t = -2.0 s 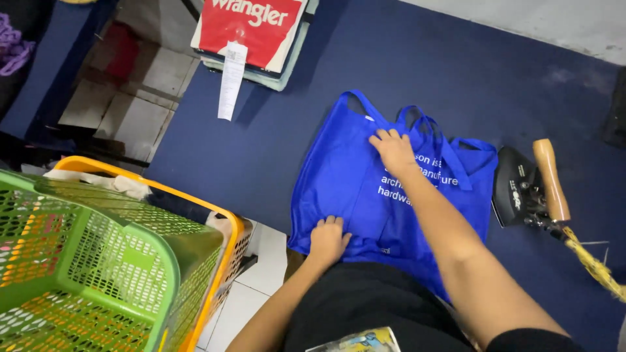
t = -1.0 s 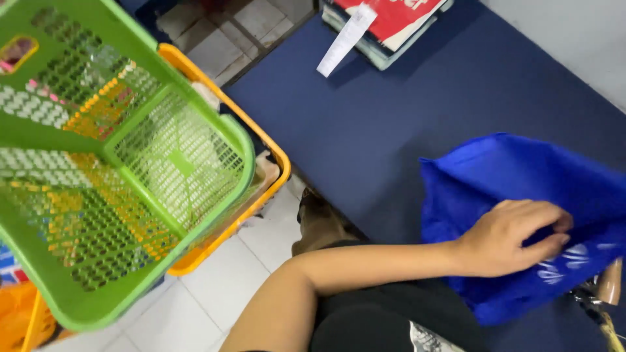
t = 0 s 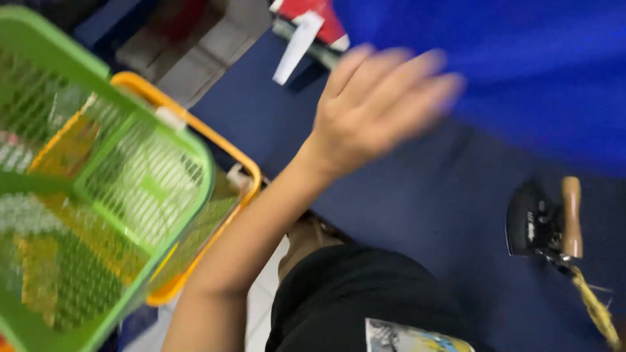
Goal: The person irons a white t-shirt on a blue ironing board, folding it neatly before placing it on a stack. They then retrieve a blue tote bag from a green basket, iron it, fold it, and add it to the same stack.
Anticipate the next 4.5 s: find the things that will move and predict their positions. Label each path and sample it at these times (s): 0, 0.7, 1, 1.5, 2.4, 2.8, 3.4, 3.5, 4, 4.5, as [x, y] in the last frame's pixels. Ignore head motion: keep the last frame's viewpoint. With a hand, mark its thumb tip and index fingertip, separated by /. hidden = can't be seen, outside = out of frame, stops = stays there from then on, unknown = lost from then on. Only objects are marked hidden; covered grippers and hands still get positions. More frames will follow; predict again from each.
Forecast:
blue tote bag: hidden [404, 172] [400, 172] [401, 183] [486, 73] [419, 142] [407, 159] [395, 172] [386, 187] [392, 198]
left hand: [384, 114]/[398, 102] [377, 183]/[384, 182] [383, 167]/[388, 161] [350, 231]/[366, 229] outside [342, 161]/[348, 161] [330, 198]/[339, 196] [316, 219]/[326, 218] [381, 145]/[387, 143] [325, 196]/[341, 185]

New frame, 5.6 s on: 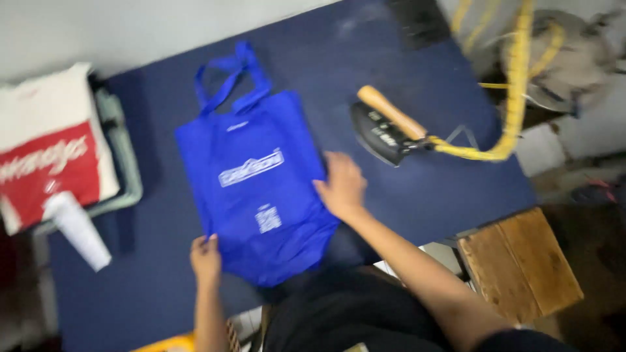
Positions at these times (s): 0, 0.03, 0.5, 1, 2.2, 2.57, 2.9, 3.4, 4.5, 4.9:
blue tote bag: [256, 186] [260, 185] [283, 189] [281, 191] [276, 193] [279, 193] [274, 192] [281, 202] [272, 191] [273, 190]
left hand: [215, 236]/[209, 239] [218, 240]/[211, 242] [254, 261]/[241, 259] [264, 219]/[255, 197] [239, 275]/[249, 254] [263, 281]/[273, 276] [257, 262]/[252, 251] [284, 298]/[285, 297] [209, 206]/[203, 208] [201, 204]/[205, 211]
right hand: [318, 182]/[328, 155] [322, 188]/[335, 165] [357, 192]/[360, 189] [293, 172]/[288, 148] [363, 203]/[343, 204] [361, 223]/[360, 215] [354, 216]/[347, 190] [343, 255]/[330, 256] [257, 185]/[247, 174] [272, 165]/[264, 144]

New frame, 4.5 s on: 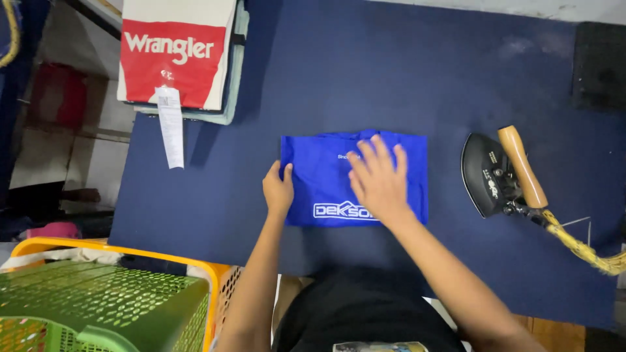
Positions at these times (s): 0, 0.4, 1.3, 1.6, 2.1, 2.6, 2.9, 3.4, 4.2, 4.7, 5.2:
blue tote bag: [350, 178] [348, 176] [346, 168] [347, 166] [346, 166] [346, 166] [346, 166] [346, 166] [334, 178] [334, 200] [330, 199]
black steam iron with wooden handle: [500, 173] [500, 173] [500, 173] [499, 172] [380, 156] [291, 159] [296, 193] [453, 187] [488, 187] stops
left hand: [289, 163]/[280, 161] [284, 159]/[284, 167] [324, 167]/[324, 143] [314, 165]/[306, 140] [276, 206]/[274, 207] [230, 244]/[226, 233] [188, 234]/[187, 224] [270, 177]/[266, 161] [282, 207]/[290, 199] [311, 218]/[304, 186] [351, 235]/[351, 199]
right hand: [353, 173]/[350, 157] [365, 155]/[368, 130] [387, 149]/[388, 125] [510, 152]/[536, 167] [379, 132]/[399, 147] [273, 138]/[297, 146] [271, 192]/[298, 191] [458, 176]/[477, 182] [410, 206]/[396, 191] [355, 191]/[357, 165] [367, 197]/[379, 158]

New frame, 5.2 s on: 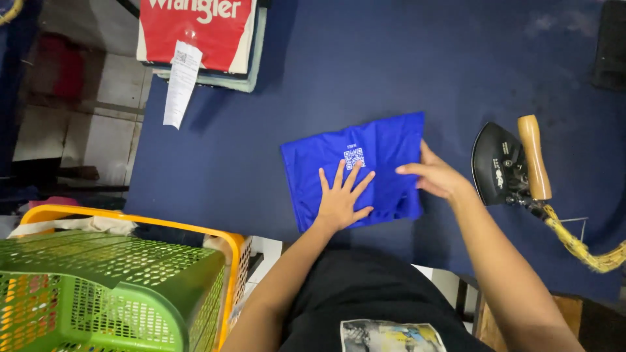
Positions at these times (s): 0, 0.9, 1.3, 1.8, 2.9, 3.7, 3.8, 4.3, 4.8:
blue tote bag: [355, 171] [309, 186] [306, 192] [306, 192] [306, 192] [371, 138] [371, 143] [347, 175] [345, 167]
black steam iron with wooden handle: [509, 163] [506, 166] [356, 161] [294, 162] [300, 195] [492, 177] [494, 178] [384, 155] [336, 191]
left hand: [371, 210]/[373, 174] [283, 179]/[280, 180] [308, 230]/[303, 233] [260, 257]/[258, 253] [196, 244]/[197, 235] [342, 179]/[370, 117] [354, 175]/[377, 157] [338, 235]/[350, 213] [257, 254]/[246, 236]
right hand: [394, 169]/[404, 133] [525, 146]/[531, 170] [344, 143]/[367, 128] [268, 151]/[295, 151] [272, 206]/[299, 198] [504, 157]/[529, 171] [507, 157]/[531, 166] [379, 135]/[398, 127] [314, 195]/[331, 190]

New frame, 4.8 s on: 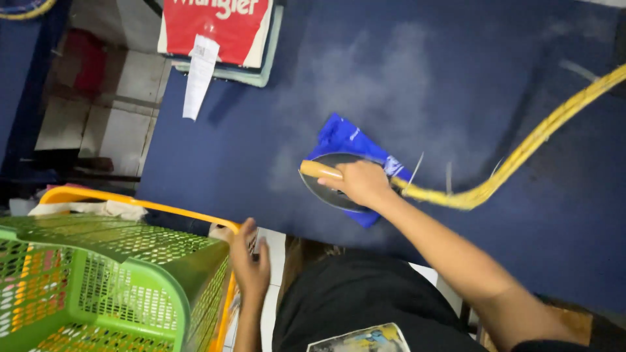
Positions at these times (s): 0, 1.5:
left hand: [261, 240]/[251, 221] [125, 19]/[110, 16]
right hand: [320, 182]/[337, 180] outside

